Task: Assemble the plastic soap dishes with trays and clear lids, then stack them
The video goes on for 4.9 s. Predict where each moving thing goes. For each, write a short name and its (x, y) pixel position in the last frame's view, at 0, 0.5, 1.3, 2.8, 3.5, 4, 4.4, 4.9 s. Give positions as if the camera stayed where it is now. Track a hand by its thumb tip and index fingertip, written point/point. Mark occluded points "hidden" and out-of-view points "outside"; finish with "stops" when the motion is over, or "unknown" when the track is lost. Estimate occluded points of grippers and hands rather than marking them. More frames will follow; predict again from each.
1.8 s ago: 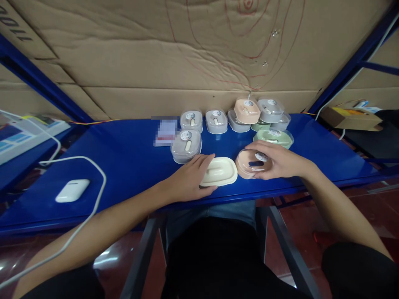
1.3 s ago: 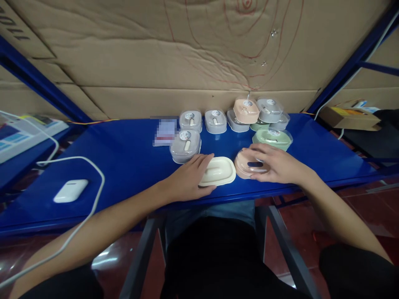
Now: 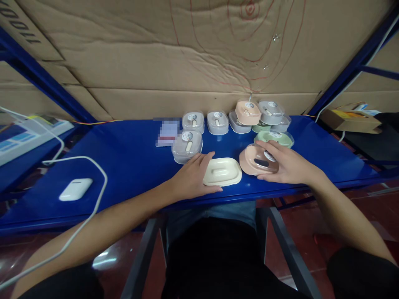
peach soap dish with clear lid: (259, 161) (219, 171) (222, 169) (212, 144) stops
peach slotted soap dish: (248, 114) (248, 114) (248, 114) (245, 112) (238, 112) (228, 178) (227, 180) (224, 177)
clear lid with sticker: (249, 108) (249, 108) (249, 108) (247, 107) (241, 106) (230, 173) (238, 166) (264, 166)
left hand: (219, 190)/(216, 154) (219, 192)/(212, 146) (217, 186)/(211, 144) (198, 152)/(188, 136) (203, 156)/(197, 134) (220, 198)/(222, 157) (218, 195)/(222, 155) (212, 192)/(222, 160)
right hand: (257, 177)/(252, 142) (221, 190)/(212, 151) (234, 187)/(223, 148) (241, 108)/(258, 102) (243, 123)/(242, 100) (242, 198)/(224, 159) (243, 187)/(235, 151) (264, 182)/(261, 153)

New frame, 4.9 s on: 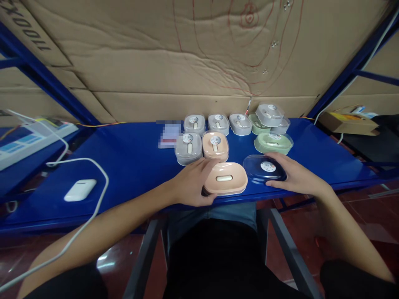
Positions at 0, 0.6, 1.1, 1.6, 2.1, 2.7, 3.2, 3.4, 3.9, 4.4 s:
peach slotted soap dish: (226, 179) (223, 178) (236, 157) (244, 139) (238, 142) (241, 143) (238, 142) (239, 143) (227, 174) (223, 175)
clear lid with sticker: (264, 168) (264, 168) (264, 168) (264, 168) (264, 168) (263, 150) (240, 138) (240, 139) (230, 171) (226, 173)
left hand: (213, 194)/(223, 162) (217, 195)/(220, 157) (216, 192)/(218, 153) (216, 193)/(221, 161) (216, 193)/(222, 160) (217, 193)/(221, 160) (217, 194)/(221, 160) (217, 194)/(222, 159) (219, 196)/(219, 153) (221, 193)/(222, 156)
right hand: (265, 183)/(261, 155) (222, 198)/(212, 164) (237, 174)/(236, 143) (237, 146)/(246, 130) (234, 149)/(240, 138) (255, 164)/(259, 141) (230, 147)/(241, 134) (234, 151)/(241, 133) (234, 193)/(220, 158) (222, 197)/(214, 159)

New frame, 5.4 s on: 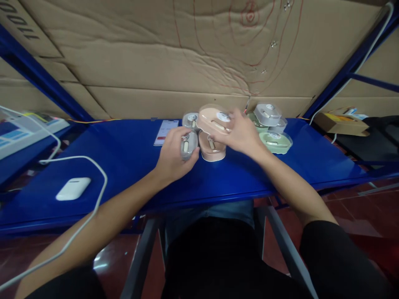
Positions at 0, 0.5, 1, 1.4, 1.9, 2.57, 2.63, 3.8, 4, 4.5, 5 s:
peach slotted soap dish: (215, 122) (206, 130) (213, 129) stops
clear lid with sticker: (218, 118) (205, 124) (210, 125) stops
gray slotted soap dish: (239, 122) (239, 122) (236, 123) (236, 124) (250, 140) (231, 175) (231, 176) (227, 174) (225, 175) (248, 139) (237, 137)
clear lid with sticker: (239, 118) (239, 118) (235, 118) (235, 119) (252, 134) (233, 169) (232, 172) (262, 164) (257, 166) stops
left hand: (197, 150)/(192, 132) (198, 150)/(193, 129) (199, 152)/(195, 132) (198, 153)/(197, 134) (206, 157)/(193, 131) (213, 178)/(212, 155) (217, 187)/(216, 158) (217, 191)/(220, 157) (217, 191)/(219, 155) (216, 190)/(216, 154) (216, 190)/(218, 161)
right hand: (211, 137)/(227, 115) (197, 123)/(218, 117) (231, 123)/(239, 116) (227, 128)/(239, 116) (251, 145)/(248, 118) (238, 192)/(224, 156) (237, 193)/(224, 157) (255, 180)/(255, 149) (228, 199)/(223, 159) (242, 156)/(250, 128) (229, 142)/(242, 131)

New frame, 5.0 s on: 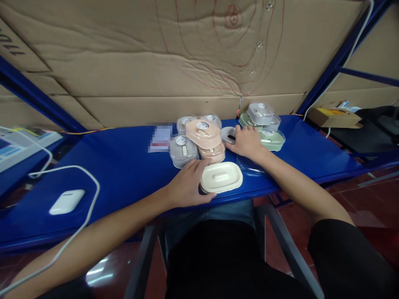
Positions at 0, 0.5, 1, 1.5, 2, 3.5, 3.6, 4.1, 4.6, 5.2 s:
gray slotted soap dish: (232, 137) (235, 139) (235, 139) (232, 137) (232, 137) (231, 139) (232, 139) (231, 139) (230, 139) (241, 146)
clear lid with sticker: (252, 164) (253, 163) (237, 133) (233, 132) (232, 132) (233, 134) (233, 134) (232, 134) (231, 134) (244, 138)
right hand: (224, 143)/(237, 131) (252, 177)/(248, 153) (229, 140)/(242, 128) (225, 146)/(234, 131) (223, 144)/(232, 128) (224, 147)/(233, 127) (225, 147)/(233, 127) (226, 146)/(228, 126) (226, 147)/(227, 126) (241, 167)/(227, 125)

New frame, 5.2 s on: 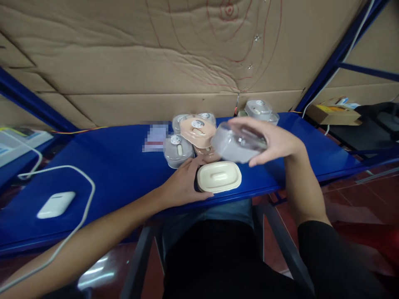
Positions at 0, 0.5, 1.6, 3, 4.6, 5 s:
gray slotted soap dish: (239, 145) (216, 174) (239, 122) (229, 126) (225, 123) (227, 120)
clear lid with sticker: (241, 137) (218, 169) (243, 118) (229, 121) (225, 117) (226, 116)
left hand: (211, 194)/(211, 162) (212, 193)/(210, 154) (194, 168)/(193, 157) (155, 124)/(160, 113) unknown
right hand: (239, 167)/(224, 123) (223, 191)/(202, 156) (232, 145)/(239, 100) (223, 136)/(238, 117) (228, 132)/(232, 118) (199, 134)/(208, 113)

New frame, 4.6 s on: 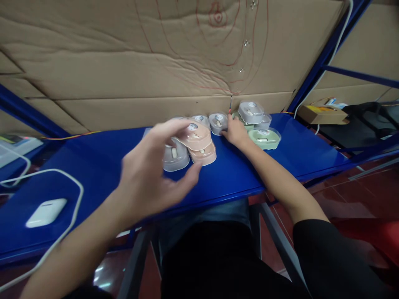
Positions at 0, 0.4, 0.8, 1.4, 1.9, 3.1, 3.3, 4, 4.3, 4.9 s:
peach slotted soap dish: (195, 135) (192, 133) (203, 128) (227, 143) stops
clear lid with sticker: (193, 129) (192, 128) (205, 124) (227, 139) stops
gray slotted soap dish: (251, 112) (251, 112) (251, 112) (251, 112) (248, 112) (209, 182) (208, 183) (208, 180) (207, 179) (192, 184)
clear lid with sticker: (251, 106) (251, 106) (251, 106) (251, 106) (249, 107) (212, 178) (218, 174) (252, 167) (248, 167) (249, 166)
right hand: (223, 134)/(226, 120) (194, 136)/(202, 116) (202, 142)/(206, 120) (221, 153)/(231, 138) (241, 113)/(258, 105) (219, 204)/(203, 166) (226, 198)/(218, 158) (258, 185)/(247, 155) (253, 185)/(245, 153) (199, 203)/(190, 171)

